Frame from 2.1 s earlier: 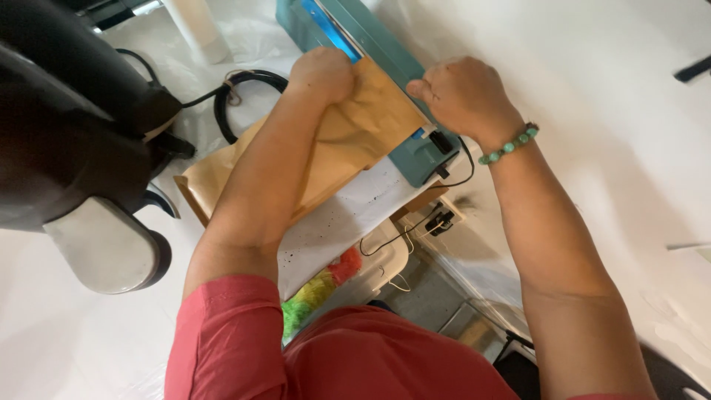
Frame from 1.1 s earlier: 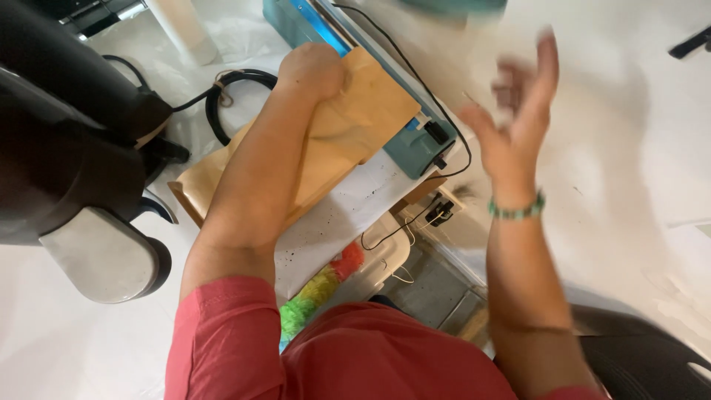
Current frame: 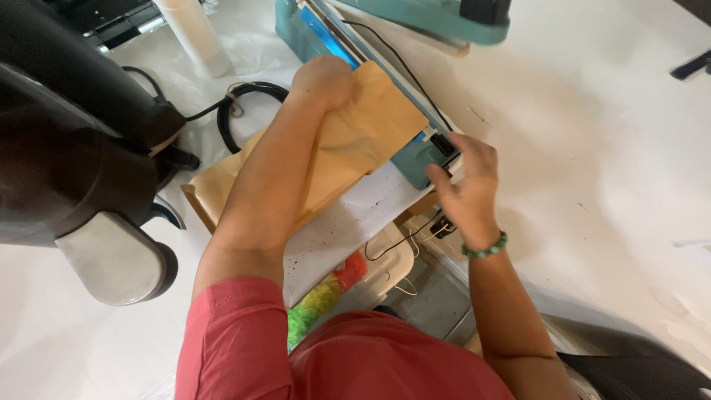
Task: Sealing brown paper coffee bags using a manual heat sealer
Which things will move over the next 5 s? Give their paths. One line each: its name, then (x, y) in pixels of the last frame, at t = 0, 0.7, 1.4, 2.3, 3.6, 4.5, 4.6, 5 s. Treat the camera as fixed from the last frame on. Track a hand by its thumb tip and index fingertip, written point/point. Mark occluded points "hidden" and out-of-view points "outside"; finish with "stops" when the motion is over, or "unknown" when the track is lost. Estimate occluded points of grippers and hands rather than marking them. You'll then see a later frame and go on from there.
brown paper coffee bag: (320, 150) (317, 147) (319, 147) (320, 151) (290, 152) stops
teal heat sealer lever arm: (417, 13) (417, 13) (381, 46) (365, 55) (367, 50) (362, 39) stops
left hand: (336, 86)/(337, 94) (337, 85)/(336, 89) (332, 83)/(333, 92) (332, 83)/(334, 93) (350, 102)/(342, 72) (350, 90)/(346, 79) stops
right hand: (429, 164)/(449, 135) (413, 121)/(413, 88) (416, 75)/(451, 104) (417, 89)/(442, 114) (418, 89)/(438, 120) (413, 92)/(431, 106) (415, 90)/(431, 107) (416, 87)/(432, 108)

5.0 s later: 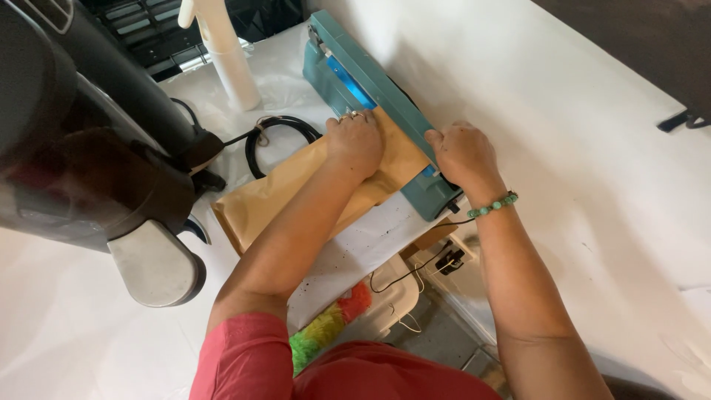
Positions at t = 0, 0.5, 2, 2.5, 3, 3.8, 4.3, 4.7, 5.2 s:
brown paper coffee bag: (311, 178) (311, 178) (312, 178) (316, 178) (341, 178) (345, 214) (296, 263) (263, 343) outside
teal heat sealer lever arm: (380, 86) (379, 86) (382, 86) (381, 88) (376, 84) (368, 75) stops
left hand: (367, 132)/(363, 117) (368, 133)/(362, 117) (370, 137)/(363, 118) (371, 135)/(363, 118) (349, 131)/(350, 126) (337, 142)/(348, 146) (269, 193)/(271, 173) (145, 312)/(154, 329) outside
right hand: (428, 129)/(442, 149) (429, 128)/(442, 149) (431, 129)/(444, 146) (432, 128)/(444, 147) (423, 135)/(444, 134) (440, 191)/(446, 184) (364, 159)/(378, 148) (329, 237)/(349, 197) outside

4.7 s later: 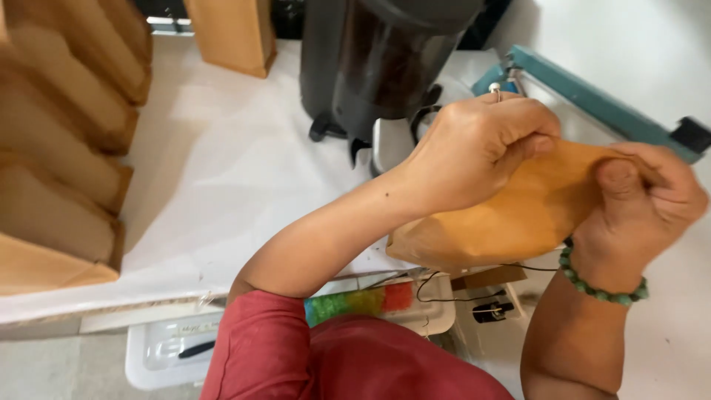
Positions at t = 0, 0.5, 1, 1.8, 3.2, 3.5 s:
brown paper coffee bag: (517, 211) (341, 200) (268, 154) (300, 200) outside outside
left hand: (539, 132)/(544, 142) (325, 83)/(329, 100) (228, 111)/(207, 87) (260, 153)/(241, 144) outside outside
right hand: (605, 161)/(613, 148) (424, 109)/(426, 93) (302, 93)/(312, 73) (316, 144)/(324, 120) outside outside

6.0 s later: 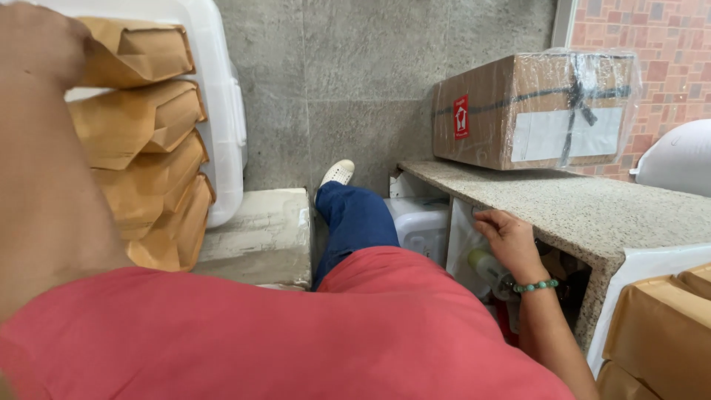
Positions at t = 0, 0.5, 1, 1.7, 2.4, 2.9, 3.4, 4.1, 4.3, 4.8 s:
brown paper coffee bag: (128, 53) (140, 49) (153, 43) hidden hidden hidden hidden hidden hidden hidden
right hand: (479, 225)/(477, 218) (476, 215)/(474, 207) (479, 224)/(479, 215) outside unknown

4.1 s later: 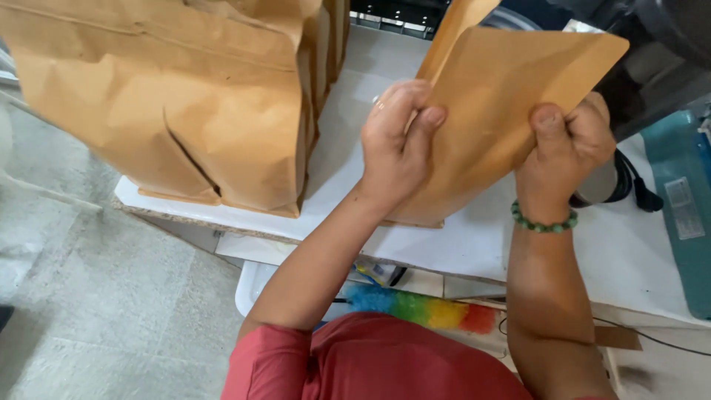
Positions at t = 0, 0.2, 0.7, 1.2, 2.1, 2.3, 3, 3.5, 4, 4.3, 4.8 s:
brown paper coffee bag: (489, 117) (491, 137) (473, 140) (450, 155) (442, 127) (440, 138) (476, 134) (470, 135) (469, 127) (471, 138) (461, 147)
left hand: (432, 110)/(429, 117) (435, 137)/(424, 141) (448, 115)/(421, 129) (454, 150)/(451, 110) (481, 183)/(471, 129) (433, 112)/(416, 59) (448, 129)/(433, 106) (442, 119)/(416, 120) (435, 120)/(427, 115) (436, 127)/(432, 106) (434, 113)/(403, 101)
right hand: (544, 110)/(537, 129) (535, 129)/(525, 145) (530, 123)/(535, 135) (501, 146)/(528, 110) (458, 162)/(464, 128) (474, 154)/(473, 140) (536, 126)/(551, 122) (488, 124)/(507, 105) (484, 140)/(518, 129) (492, 147)/(518, 142) (494, 113)/(515, 103)

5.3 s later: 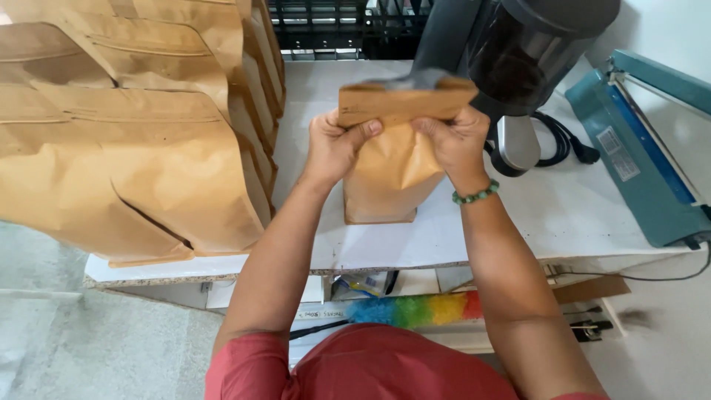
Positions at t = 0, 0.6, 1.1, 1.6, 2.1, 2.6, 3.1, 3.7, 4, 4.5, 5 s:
brown paper coffee bag: (394, 150) (398, 145) (396, 157) (397, 151) (395, 141) (394, 140) (392, 157) (663, 236) outside (675, 174) (610, 174)
left hand: (388, 125)/(383, 116) (392, 100)/(394, 80) (399, 108)/(400, 106) (374, 102)/(384, 103) (351, 94)/(361, 105) (343, 101)/(351, 122) (338, 142)/(346, 145) (619, 185)/(604, 202) outside (695, 124)/(699, 130) (643, 139)/(639, 141)
right hand: (412, 118)/(424, 112) (431, 97)/(445, 83) (430, 117)/(446, 106) (435, 120)/(446, 103) (414, 100)/(422, 101) (417, 102)/(420, 100) (436, 136)/(431, 135) (704, 236)/outside outside outside (667, 182)/(671, 194)

